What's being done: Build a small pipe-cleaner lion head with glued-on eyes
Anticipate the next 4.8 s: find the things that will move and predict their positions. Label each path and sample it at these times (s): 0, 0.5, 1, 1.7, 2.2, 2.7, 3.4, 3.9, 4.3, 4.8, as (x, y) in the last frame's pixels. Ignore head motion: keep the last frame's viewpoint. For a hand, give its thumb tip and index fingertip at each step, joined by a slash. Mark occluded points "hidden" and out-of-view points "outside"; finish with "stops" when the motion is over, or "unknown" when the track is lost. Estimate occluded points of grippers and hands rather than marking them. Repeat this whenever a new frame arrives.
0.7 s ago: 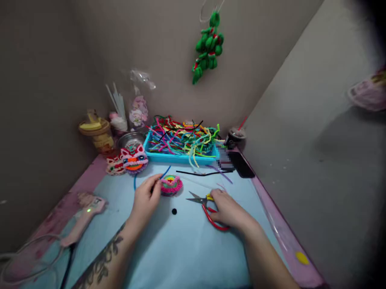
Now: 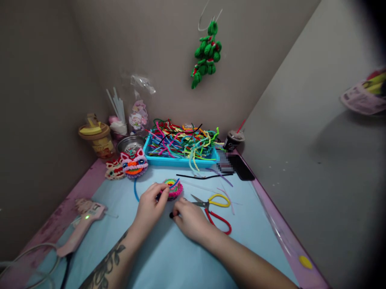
blue pipe cleaner: (138, 199) (139, 197) (146, 197) (146, 198) (146, 199) (148, 204) (151, 199) (153, 201) (147, 203) (147, 201)
small black pipe-cleaner coil: (171, 215) (181, 204) (192, 192) (192, 195) (190, 195) (185, 197) (185, 197) (187, 204) (183, 196) (187, 198)
left hand: (167, 191)/(170, 192) (169, 191)/(171, 192) (176, 200)/(178, 202) (176, 200)/(178, 203) (175, 200)/(178, 200) (182, 201)/(183, 201) (181, 198)/(179, 206) (185, 206)/(181, 213) (179, 199)/(179, 204) (181, 204)/(183, 204)
right hand: (177, 216)/(175, 215) (177, 213)/(177, 212) (192, 191)/(193, 190) (190, 194)/(191, 193) (188, 195)/(190, 194) (185, 198)/(185, 197) (190, 194)/(188, 190) (188, 203)/(187, 200) (183, 198)/(183, 198) (187, 198)/(190, 201)

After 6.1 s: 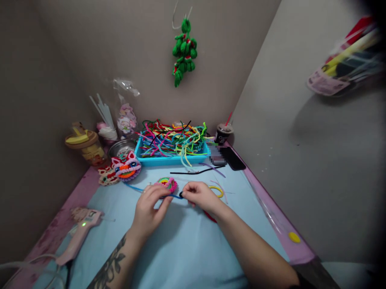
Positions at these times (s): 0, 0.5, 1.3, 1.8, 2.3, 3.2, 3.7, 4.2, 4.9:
blue pipe cleaner: (142, 191) (156, 168) (171, 169) (171, 173) (176, 176) (161, 169) (154, 172) (169, 171) (197, 179)
small black pipe-cleaner coil: (181, 194) (178, 200) (174, 197) (177, 201) (179, 207) (174, 194) (177, 195) (178, 204) (183, 211)
left hand: (171, 199)/(173, 197) (174, 200)/(176, 199) (172, 197)/(173, 200) (175, 202)/(173, 209) (176, 205)/(177, 210) (172, 192)/(168, 200) (171, 193)/(168, 202) (173, 200)/(170, 208) (180, 209)/(181, 214)
right hand: (182, 196)/(184, 198) (178, 200)/(181, 201) (176, 198)/(178, 201) (179, 202)/(182, 204) (181, 207)/(183, 211) (174, 195)/(178, 199) (178, 196)/(182, 201) (182, 205)/(185, 209) (188, 213)/(186, 216)

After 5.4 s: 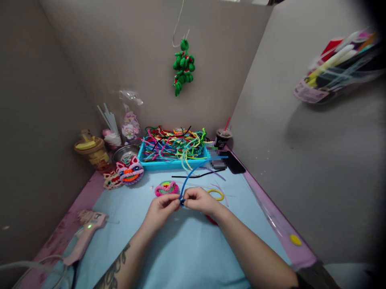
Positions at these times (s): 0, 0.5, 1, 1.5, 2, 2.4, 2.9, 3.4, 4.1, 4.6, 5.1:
blue pipe cleaner: (192, 172) (193, 173) (187, 174) (187, 174) (195, 176) (189, 175) (185, 174) (183, 174) (187, 174) (178, 171) (157, 200)
small black pipe-cleaner coil: (182, 201) (183, 203) (182, 201) (180, 199) (180, 200) hidden hidden hidden hidden (174, 206) (193, 182)
left hand: (182, 202)/(181, 199) (185, 206)/(182, 200) (183, 203)/(180, 199) (181, 201)/(177, 196) (184, 201)/(181, 202) (181, 199)/(177, 202) (178, 196)/(176, 194) (179, 200)/(176, 200) (177, 198)/(174, 203) (174, 196)/(175, 190) (180, 200)/(179, 200)
right hand: (184, 205)/(187, 206) (184, 206)/(186, 208) (183, 204)/(186, 206) (181, 198)/(183, 200) (180, 195)/(182, 199) (179, 192)/(181, 197) (179, 195)/(181, 199) (179, 197)/(182, 201) (180, 197)/(179, 198) (179, 206)/(180, 209) (193, 182)/(195, 182)

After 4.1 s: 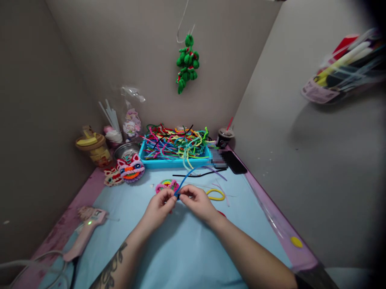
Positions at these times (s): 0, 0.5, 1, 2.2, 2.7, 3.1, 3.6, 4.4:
blue pipe cleaner: (189, 173) (179, 170) (157, 198) (161, 203) (189, 233) (190, 234) (198, 225) (212, 225)
small black pipe-cleaner coil: hidden (175, 205) (194, 181) (185, 190) (180, 197) (179, 197) stops
left hand: (178, 197)/(174, 201) (175, 195)/(176, 189) (181, 199)/(180, 199) (183, 204)/(181, 191) (183, 201)/(176, 195) (181, 198)/(170, 197) (180, 198)/(179, 192) (176, 195)/(177, 191)
right hand: (180, 196)/(180, 197) (179, 205)/(181, 208) (194, 181)/(196, 181) (187, 189)/(187, 187) (179, 197)/(183, 194) (181, 193)/(181, 190) (182, 194)/(181, 193) (182, 198)/(179, 198)

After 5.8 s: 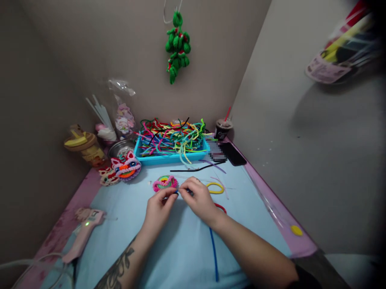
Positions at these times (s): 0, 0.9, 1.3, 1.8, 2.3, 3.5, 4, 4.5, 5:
blue pipe cleaner: (212, 233) (199, 232) (196, 233) (209, 235) (213, 237) (182, 237) (178, 238) (191, 240) (195, 242)
small black pipe-cleaner coil: (177, 192) hidden hidden (178, 200) (180, 206) (172, 190) (174, 189) (178, 194) hidden
left hand: (176, 195)/(177, 192) (174, 191)/(172, 193) (175, 192)/(173, 192) (177, 199)/(176, 202) (178, 204)/(176, 210) (170, 189)/(170, 195) (171, 190)/(172, 195) (174, 195)/(175, 194) (178, 199)/(180, 202)
right hand: (182, 189)/(179, 194) (177, 193)/(178, 196) (178, 192)/(178, 194) (181, 200)/(180, 204) (182, 205)/(182, 208) (173, 194)/(178, 195) (174, 192)/(177, 195) (182, 198)/(183, 198) (183, 200)/(182, 202)

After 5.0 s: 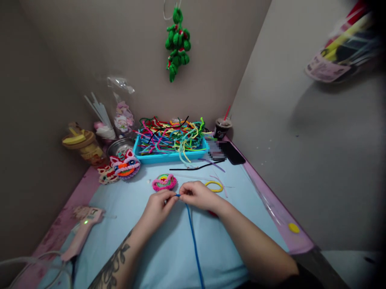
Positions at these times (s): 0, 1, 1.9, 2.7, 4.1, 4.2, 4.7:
blue pipe cleaner: (194, 239) (195, 234) (177, 233) (173, 189) (167, 234) (167, 234) (164, 237)
left hand: (177, 198)/(179, 201) (174, 191)/(174, 194) (169, 187)/(170, 191) (176, 191)/(175, 197) (176, 192)/(176, 196) (176, 192)/(176, 197) (181, 198)/(179, 204)
right hand: (182, 198)/(181, 200) (179, 191)/(180, 193) (174, 194)/(167, 187) (176, 188)/(177, 190) (179, 189)/(181, 194) stops

